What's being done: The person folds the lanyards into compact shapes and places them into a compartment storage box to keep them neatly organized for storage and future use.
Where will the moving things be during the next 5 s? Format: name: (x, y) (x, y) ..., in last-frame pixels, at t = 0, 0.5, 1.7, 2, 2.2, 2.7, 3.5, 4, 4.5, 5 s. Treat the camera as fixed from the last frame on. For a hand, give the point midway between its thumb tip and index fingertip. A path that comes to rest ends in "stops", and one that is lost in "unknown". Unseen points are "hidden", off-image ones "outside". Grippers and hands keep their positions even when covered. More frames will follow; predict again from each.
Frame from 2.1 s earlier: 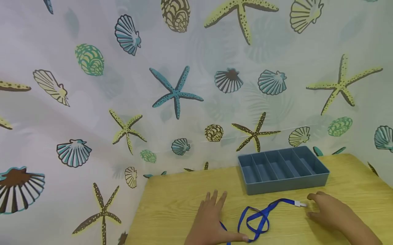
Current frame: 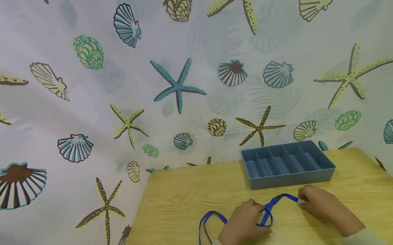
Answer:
blue lanyard with white clip: (268, 209) (267, 207) (268, 212) (269, 210) (270, 208) (270, 205) (266, 208) (266, 207) (272, 201) (274, 198)
left hand: (267, 216) (266, 212) (273, 194) (274, 199) (272, 200) (274, 199) (275, 201) (274, 201) (269, 199) (269, 198)
right hand: (295, 199) (292, 196) (277, 197) (278, 198) (278, 197) (277, 197) (277, 197) (279, 196) (283, 191) (288, 188)

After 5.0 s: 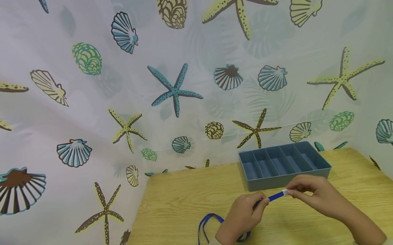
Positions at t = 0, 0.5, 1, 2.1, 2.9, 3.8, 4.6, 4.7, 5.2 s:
blue lanyard with white clip: (270, 199) (271, 197) (272, 196) (274, 193) (277, 193) (279, 192) (277, 192) (275, 192) (267, 189)
left hand: (266, 199) (265, 199) (265, 197) (261, 196) (261, 195) (263, 194) (262, 192) (262, 191) (261, 187)
right hand: (284, 188) (288, 185) (295, 182) (305, 176) (315, 174) (322, 172) (314, 178) (310, 179) (297, 189)

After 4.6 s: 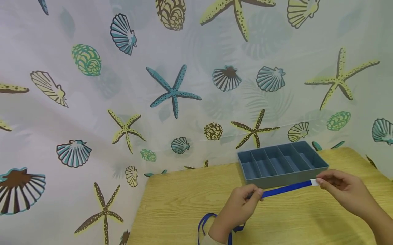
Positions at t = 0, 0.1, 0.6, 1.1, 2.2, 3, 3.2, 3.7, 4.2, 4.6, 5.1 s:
blue lanyard with white clip: (275, 192) (273, 192) (265, 188) (262, 196) (263, 191) (266, 184) (266, 187) (265, 190) (266, 189) (264, 184) (268, 185)
right hand: (311, 177) (308, 179) (294, 189) (283, 188) (267, 187) (268, 180) (266, 183) (264, 187) (265, 184) (266, 176) (271, 163)

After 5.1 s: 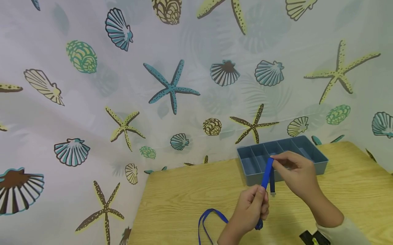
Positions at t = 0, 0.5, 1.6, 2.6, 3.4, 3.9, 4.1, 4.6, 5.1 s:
left hand: (263, 192) (262, 189) (256, 187) (262, 187) (265, 193) (271, 199) (270, 198) (263, 191) (258, 191)
right hand: (269, 159) (270, 160) (263, 170) (264, 164) (266, 157) (268, 155) (269, 154) (274, 152) (281, 150)

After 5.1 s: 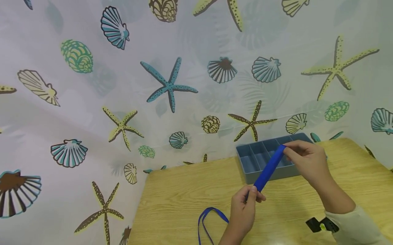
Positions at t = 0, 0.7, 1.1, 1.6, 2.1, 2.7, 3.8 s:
blue lanyard with white clip: (266, 173) (265, 171) (265, 169) (265, 165) (268, 170) (275, 173) (279, 186)
left hand: (257, 188) (249, 187) (248, 182) (245, 180) (250, 186) (260, 188) (278, 199)

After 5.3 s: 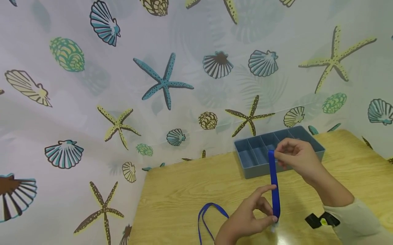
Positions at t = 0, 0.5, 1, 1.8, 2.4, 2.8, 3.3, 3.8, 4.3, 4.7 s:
blue lanyard with white clip: (274, 186) (272, 184) (271, 183) (263, 186) (257, 182) (257, 183) stops
left hand: (273, 197) (271, 192) (272, 195) (262, 183) (254, 176) (255, 177) (256, 176) (256, 175) (253, 177) (253, 178)
right hand: (272, 152) (266, 154) (266, 151) (264, 164) (260, 178) (261, 184) (263, 189) stops

